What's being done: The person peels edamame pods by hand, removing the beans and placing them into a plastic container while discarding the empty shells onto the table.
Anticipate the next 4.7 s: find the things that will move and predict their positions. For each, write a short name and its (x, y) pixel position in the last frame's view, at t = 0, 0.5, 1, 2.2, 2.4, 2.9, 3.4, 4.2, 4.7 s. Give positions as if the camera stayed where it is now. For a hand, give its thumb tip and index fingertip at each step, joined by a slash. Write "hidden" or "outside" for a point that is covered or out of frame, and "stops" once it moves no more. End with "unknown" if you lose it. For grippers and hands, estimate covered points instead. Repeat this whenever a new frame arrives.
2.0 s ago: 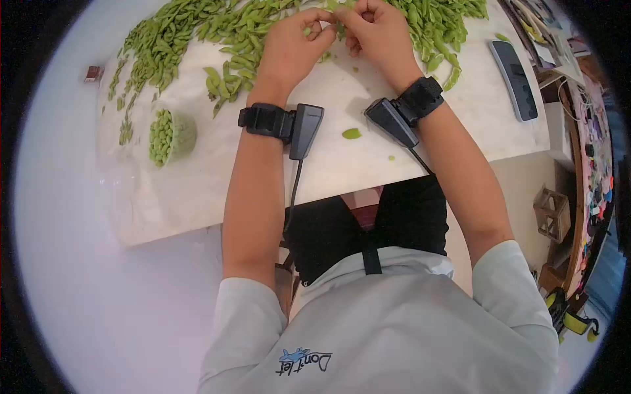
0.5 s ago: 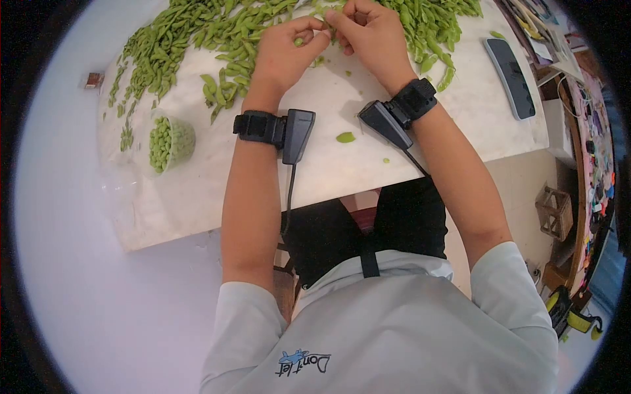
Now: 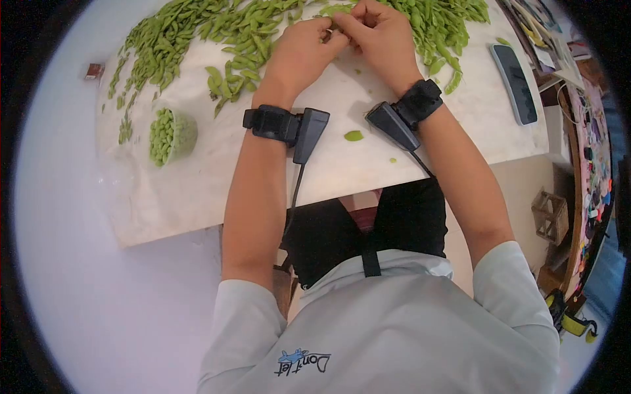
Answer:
green edamame pod: (333, 24) (342, 19) (333, 12) (334, 19) (332, 21) (342, 15) (369, 6) (367, 5) (347, 8)
left hand: (343, 38)/(330, 40) (341, 33)/(337, 31) (327, 15)/(326, 20) (340, 35)/(330, 33) (339, 38)/(327, 39) (333, 22)/(336, 19) (319, 6)/(328, 18) (318, 7)/(326, 18) (342, 23)/(336, 10)
right hand: (339, 12)/(347, 26) (348, 8)/(360, 25) (344, 8)/(354, 24) (343, 12)/(355, 24) (339, 15)/(352, 26) (352, 7)/(359, 20) (362, 2)/(360, 9) (360, 2)/(359, 10) (358, 3)/(355, 14)

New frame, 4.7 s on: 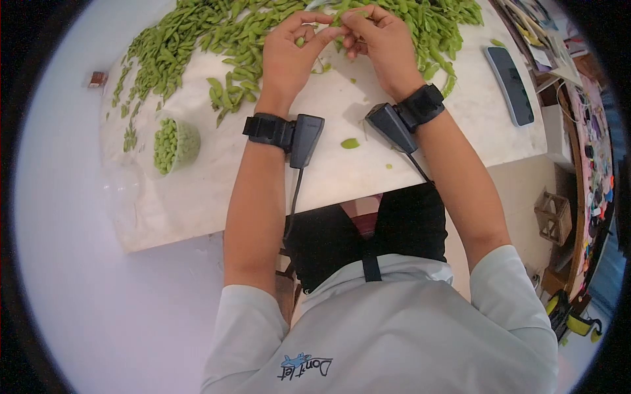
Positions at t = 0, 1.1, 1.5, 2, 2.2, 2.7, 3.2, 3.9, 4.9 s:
green edamame pod: (340, 19) (341, 20) (343, 20) (336, 25) (330, 25) (329, 26) (341, 27) hidden hidden
left hand: (336, 34)/(330, 21) (327, 29)/(322, 39) (329, 26)/(321, 43) (311, 21)/(320, 42) (302, 19)/(317, 37) (316, 14)/(320, 17) (331, 25)/(337, 20) (159, 85)/(172, 69) (150, 150)/(148, 130)
right hand: (350, 13)/(348, 24) (339, 22)/(343, 39) (337, 21)/(346, 38) (330, 21)/(336, 38) (332, 23)/(339, 39) (334, 23)/(342, 44) (349, 15)/(347, 33) (353, 15)/(356, 10) (362, 17)/(358, 13)

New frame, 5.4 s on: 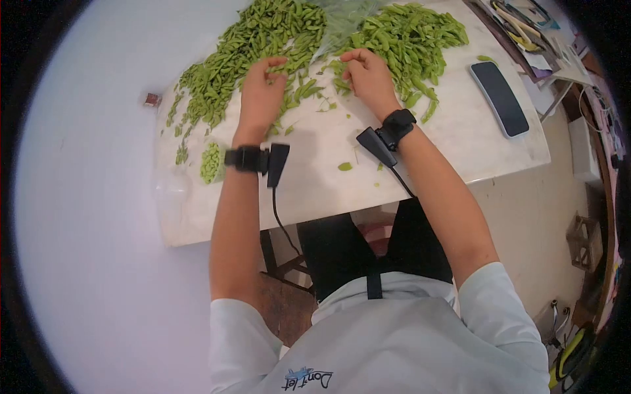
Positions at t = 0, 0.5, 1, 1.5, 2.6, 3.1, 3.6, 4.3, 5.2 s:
left hand: (282, 76)/(281, 64) (291, 37)/(295, 30) (289, 38)/(291, 35) (295, 30)/(296, 22) (320, 107)/(316, 95) (315, 107)/(307, 92) (317, 105)/(307, 94) (314, 109)/(305, 98) (320, 109)/(310, 102)
right hand: (351, 63)/(344, 61) (341, 68)/(337, 67) (334, 74)/(332, 71) (335, 74)/(333, 72) (329, 97)/(323, 97) (328, 104)/(327, 105) (328, 105)/(327, 107) (328, 107)/(329, 110) (329, 109)/(331, 113)

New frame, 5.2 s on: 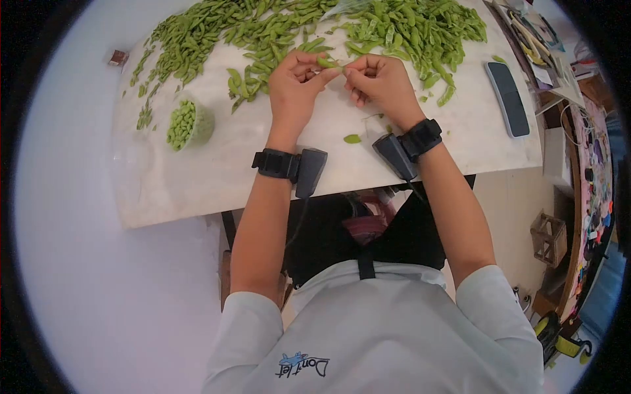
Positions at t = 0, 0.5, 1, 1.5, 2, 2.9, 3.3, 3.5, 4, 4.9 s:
green edamame pod: (329, 64) (336, 70) (340, 72) (338, 67) (338, 66) (334, 73) stops
left hand: (335, 71)/(323, 61) (336, 75)/(332, 70) (339, 78)/(336, 71) (336, 73)/(336, 57) (332, 69)/(334, 58) (326, 77)/(332, 68) (323, 78)/(331, 68) (323, 78)/(332, 69) (324, 78)/(333, 68) (329, 75)/(338, 68)

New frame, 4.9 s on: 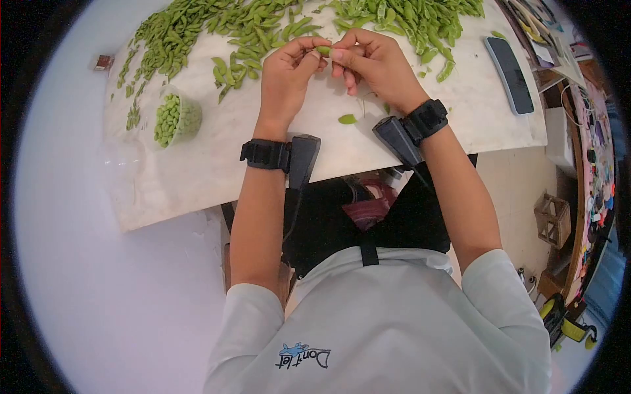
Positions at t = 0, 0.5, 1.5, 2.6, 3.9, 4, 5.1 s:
left hand: (317, 53)/(326, 45) (316, 54)/(327, 44) (317, 43)/(319, 33) (320, 50)/(322, 38) (319, 48)/(320, 42) (318, 48)/(321, 41) (312, 59)/(322, 47)

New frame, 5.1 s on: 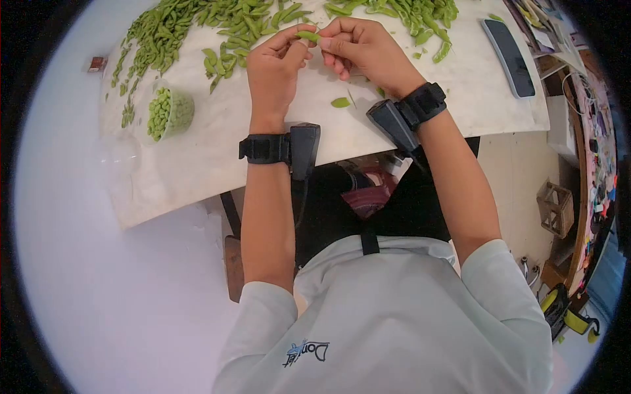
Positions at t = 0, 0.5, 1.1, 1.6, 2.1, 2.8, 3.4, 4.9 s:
left hand: (301, 42)/(311, 31) (306, 40)/(314, 24) (311, 44)/(315, 31) (308, 45)/(314, 32) (310, 37)/(313, 22) (315, 38)/(315, 24) stops
right hand: (322, 43)/(320, 48) (324, 37)/(320, 41) (324, 38)/(318, 41) (324, 39)/(317, 41) (328, 32)/(320, 33) (329, 33)/(320, 34) (331, 31)/(322, 36) (325, 33)/(323, 47)

